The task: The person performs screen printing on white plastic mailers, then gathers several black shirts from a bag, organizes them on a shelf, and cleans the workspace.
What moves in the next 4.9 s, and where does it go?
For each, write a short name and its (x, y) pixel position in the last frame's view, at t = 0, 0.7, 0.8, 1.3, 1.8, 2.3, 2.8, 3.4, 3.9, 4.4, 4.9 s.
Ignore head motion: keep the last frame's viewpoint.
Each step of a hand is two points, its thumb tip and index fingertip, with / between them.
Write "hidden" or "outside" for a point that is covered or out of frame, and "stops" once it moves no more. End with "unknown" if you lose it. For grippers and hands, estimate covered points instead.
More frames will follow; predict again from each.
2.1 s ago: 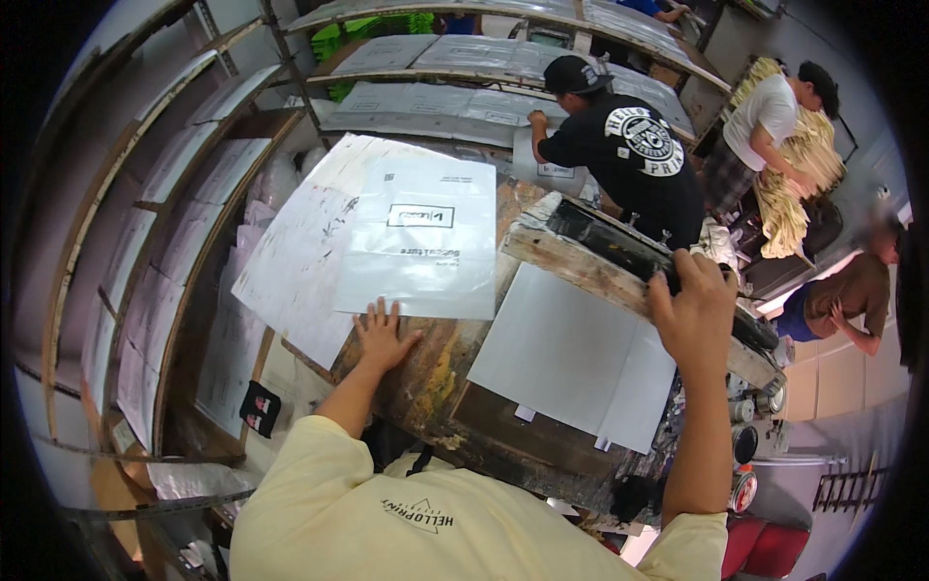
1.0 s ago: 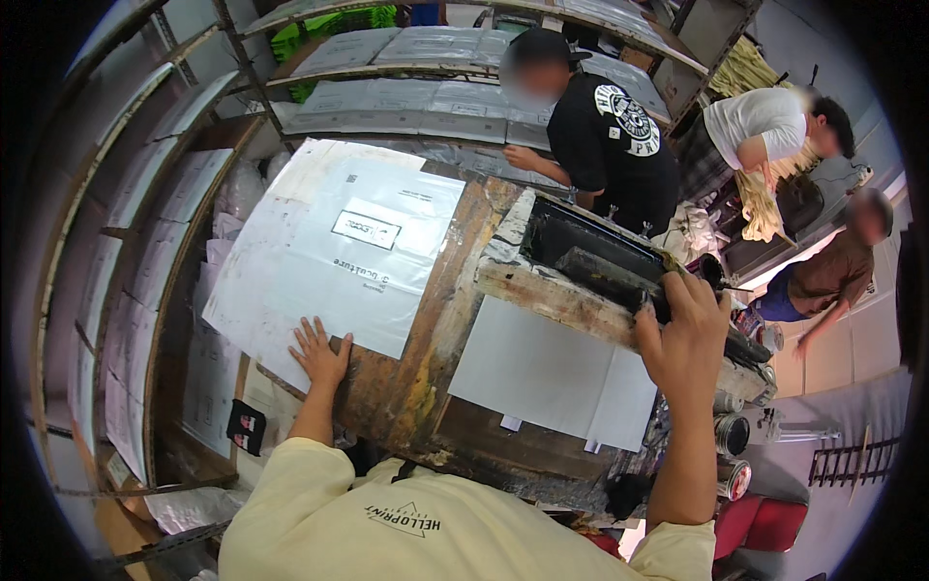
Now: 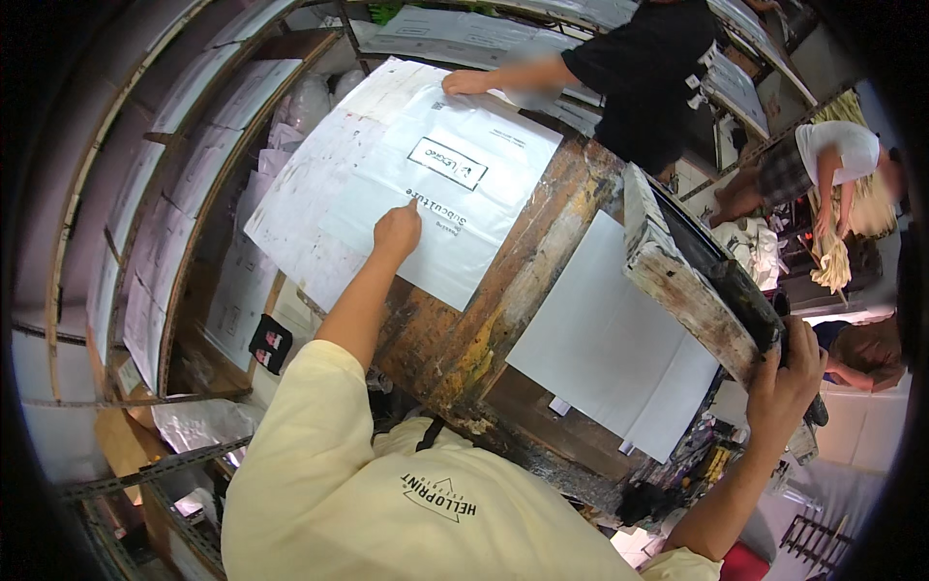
wooden screen printing frame: (704, 290) (713, 298) (716, 298) (708, 290) (745, 318) (657, 348) (634, 325) (635, 324) (644, 339) (726, 344) (755, 318)
black ink-covered squeegee: (777, 331) (783, 362) (789, 364) (782, 338) (784, 327) (632, 408) (599, 398) (684, 258) (618, 411) (754, 368) (794, 312)
white plastic mailer: (613, 341) (613, 341) (613, 341) (613, 341) (613, 341) (613, 341) (613, 341) (613, 341) (613, 341) (613, 341) (634, 349)
left hand: (414, 214)/(414, 198) (432, 182)/(423, 156) (450, 173)/(448, 144) (483, 154)/(478, 121) (591, 328)/(585, 274) (531, 387)/(522, 337) (506, 397)/(505, 336) (511, 412)/(504, 340) (526, 396)/(519, 337) (543, 333)/(540, 309) (524, 347)/(523, 339)
right hand: (771, 348)/(790, 319) (761, 345)/(779, 321) (759, 345)/(779, 321) (760, 352)/(787, 320) (768, 317)/(790, 302) (607, 404)/(622, 386) (569, 405)/(586, 378) (666, 254)/(673, 245) (598, 404)/(617, 389) (739, 338)/(758, 325) (785, 293)/(797, 281)

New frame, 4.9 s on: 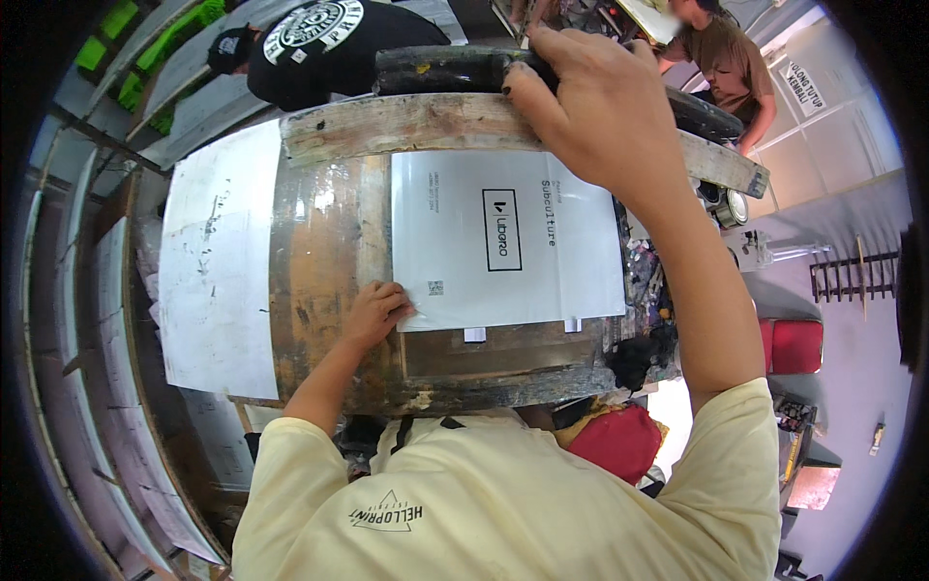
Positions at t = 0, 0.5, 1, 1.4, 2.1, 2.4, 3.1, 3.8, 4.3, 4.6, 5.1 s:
wooden screen printing frame: (515, 123) (525, 132) (473, 108) (463, 99) (509, 221) (495, 222) (492, 217) (501, 220) (526, 189) (496, 149) (529, 146)
black ink-covered squeegee: (559, 80) (570, 101) (546, 75) (527, 54) (527, 283) (511, 317) (491, 165) (509, 255) (554, 188) (547, 106) (564, 99)
white plastic mailer: (508, 237) (509, 230) (418, 247) (324, 261) (285, 256) stops
white plastic mailer: hidden hidden (504, 261) (504, 261) (504, 261) (504, 261) (504, 261) (504, 261) (504, 261) (504, 247) (506, 234)
left hand: (408, 310)/(403, 304) (419, 265)/(413, 260) (281, 261)/(288, 253) (295, 222)/(283, 204) (407, 329)/(378, 290) (425, 351)/(392, 308) (424, 371)/(386, 317) (419, 361)/(390, 320) (395, 281)/(376, 256) (412, 316)/(406, 307) (422, 255)/(410, 258)
right hand: (517, 71)/(541, 51) (498, 99)/(534, 79) (517, 79)/(556, 66) (511, 59)/(529, 14) (494, 290)/(501, 250) (487, 337)/(489, 314) (475, 177)/(472, 154) (481, 267)/(489, 246) (502, 195)/(535, 168) (521, 114)/(545, 79) (508, 94)/(532, 66)

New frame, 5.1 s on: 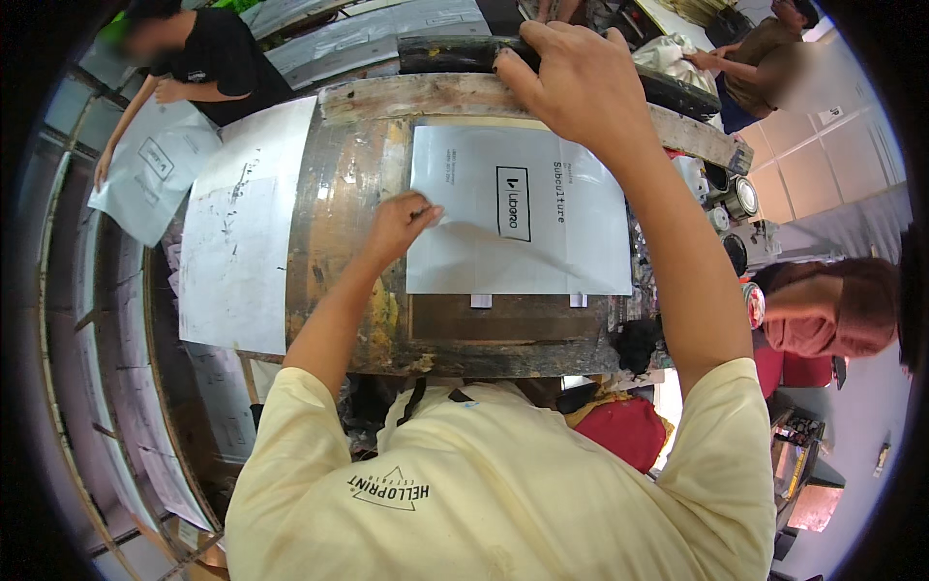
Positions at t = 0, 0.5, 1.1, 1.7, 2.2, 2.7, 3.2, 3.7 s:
wooden screen printing frame: (530, 105) (513, 84) (453, 80) (515, 177) (509, 202) (507, 195) (510, 188) (519, 135)
black ink-covered squeegee: (559, 65) (552, 52) (519, 33) (537, 210) (516, 282) (517, 115) (524, 231) (561, 130)
white plastic mailer: (520, 206) (459, 221) (319, 222) (311, 208) stops
left hand: (438, 219)/(427, 223) (325, 236)/(333, 229) (378, 209)/(370, 184) (415, 257)/(391, 218) (434, 328)/(401, 277) (436, 334)/(399, 280) (432, 321)/(399, 274) (403, 210)/(369, 168)
right hand: (510, 59)/(533, 41) (514, 50)/(546, 46) (521, 32)/(546, 18) (501, 215)/(518, 175) (497, 298)/(494, 267) (495, 120)/(503, 112) (499, 241)/(511, 225) (521, 132)/(540, 114)

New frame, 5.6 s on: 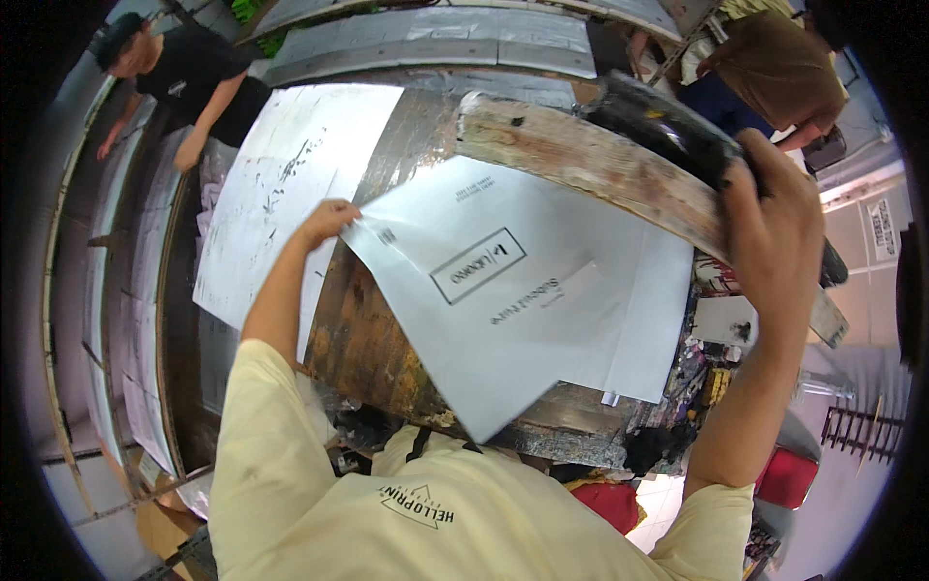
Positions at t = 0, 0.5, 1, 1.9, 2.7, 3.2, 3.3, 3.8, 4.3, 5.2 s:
wooden screen printing frame: (639, 182) (636, 178) (678, 235) (573, 271) (576, 279) (607, 293) (636, 289) (640, 231) (684, 253) (623, 158)
black ink-covered squeegee: (726, 167) (719, 150) (746, 227) (564, 345) (600, 237) (614, 345) (667, 318) (769, 259) (784, 277) (726, 149)
white plastic mailer: (486, 283) (393, 240) (94, 411) (94, 411) (94, 411) (94, 411) (94, 411) hidden hidden hidden
white plastic mailer: (639, 327) (639, 327) (639, 327) (639, 327) (639, 327) (639, 327) (639, 327) (588, 301) (608, 378) (402, 256)
left hand: (358, 214)/(359, 218) (406, 230)/(404, 200) (546, 360)/(533, 298) (455, 381)/(442, 327) (456, 393)/(442, 335) (481, 334)/(449, 266) (496, 299)/(451, 225) (468, 335)/(463, 326) (521, 281)/(504, 276) (293, 185)/(299, 183)
right hand: (731, 160)/(742, 160) (726, 157)/(735, 147) (709, 189)/(729, 188) (540, 357)/(548, 328) (580, 237)/(591, 225) (588, 345)/(619, 322) (628, 303)/(660, 285) (714, 204)/(717, 213) (702, 197)/(713, 200) (733, 158)/(740, 129)

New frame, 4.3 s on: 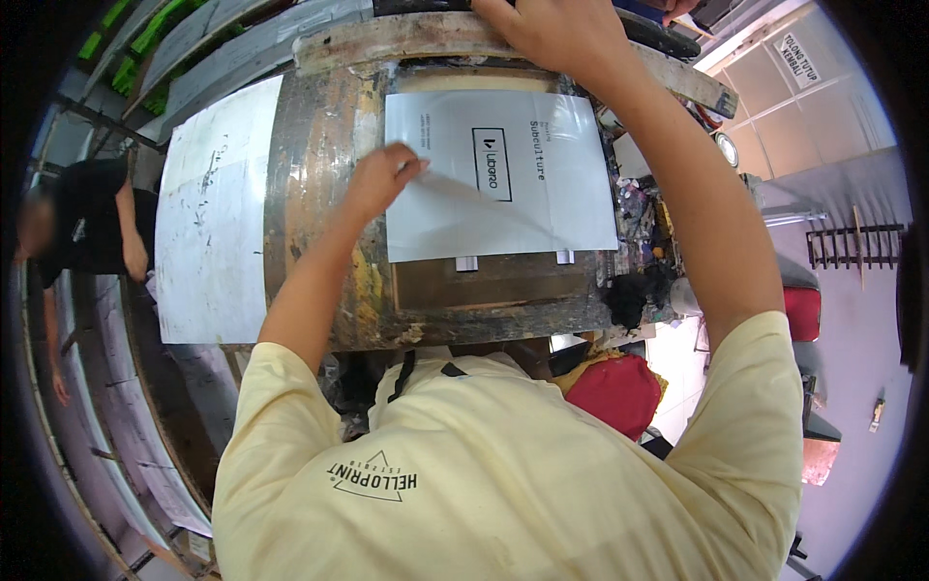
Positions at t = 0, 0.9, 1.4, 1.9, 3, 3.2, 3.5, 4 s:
wooden screen printing frame: (508, 44) (432, 11) (491, 36) (493, 155) (486, 165) (489, 162) (505, 123) (443, 38)
black ink-covered squeegee: (610, 20) outside (588, 10) (511, 239) (490, 125) (504, 223) (532, 164) outside
white plastic mailer: (501, 171) (324, 208) (202, 174) (202, 174) (202, 174) (202, 174) (202, 174) hidden
left hand: (424, 171)/(409, 176) (214, 197)/(219, 193) (492, 276)/(478, 236) (414, 280)/(384, 247) (414, 306)/(378, 258) (409, 295)/(376, 255) (383, 215)/(348, 182) (403, 255)/(397, 249)
right hand: outside/(516, 2) outside outside (480, 250)/(487, 229) (466, 136)/(472, 121) (475, 233)/(483, 210) (487, 173)/(506, 147) outside

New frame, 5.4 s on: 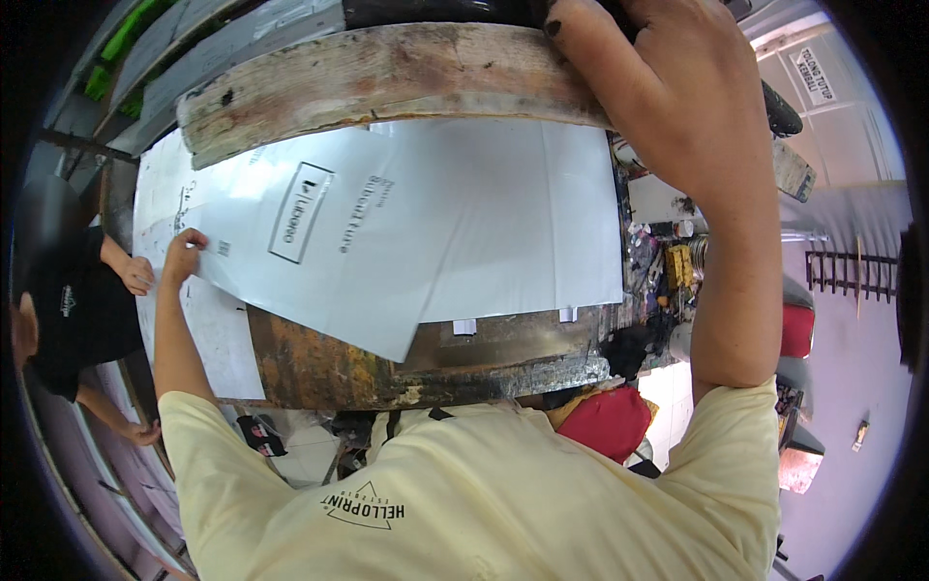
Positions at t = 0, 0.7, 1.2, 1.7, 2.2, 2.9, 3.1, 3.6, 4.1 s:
wooden screen printing frame: (464, 80) (523, 176) (495, 205) (493, 205) (499, 203) (526, 191) (473, 132) (497, 134) (531, 181)
black ink-covered squeegee: (595, 20) (603, 122) (515, 313) (494, 180) (507, 187) (611, 179) (604, 93) (620, 89) (617, 151)
white plastic mailer: (319, 232) (207, 556) (207, 556) (207, 556) (207, 556) (207, 556) (207, 556) (207, 556) hidden
white plastic mailer: (523, 218) (523, 218) (523, 218) (523, 218) (523, 218) (523, 218) (499, 220) stops
left hand: (203, 244)/(208, 237) (502, 310)/(470, 244) (418, 339)/(378, 297) (416, 362)/(372, 309) (421, 359)/(373, 303) (379, 271)/(357, 236) (399, 300)/(394, 287) (403, 274)/(393, 270) (408, 272)/(399, 267)
right hand: outside/(585, 10) (542, 112)/(598, 84) (481, 325)/(488, 300) (468, 201)/(465, 171) (478, 185)/(488, 174) (531, 173)/(568, 134) (568, 92)/(592, 55) (565, 59)/(594, 66) (536, 145)/(567, 95)

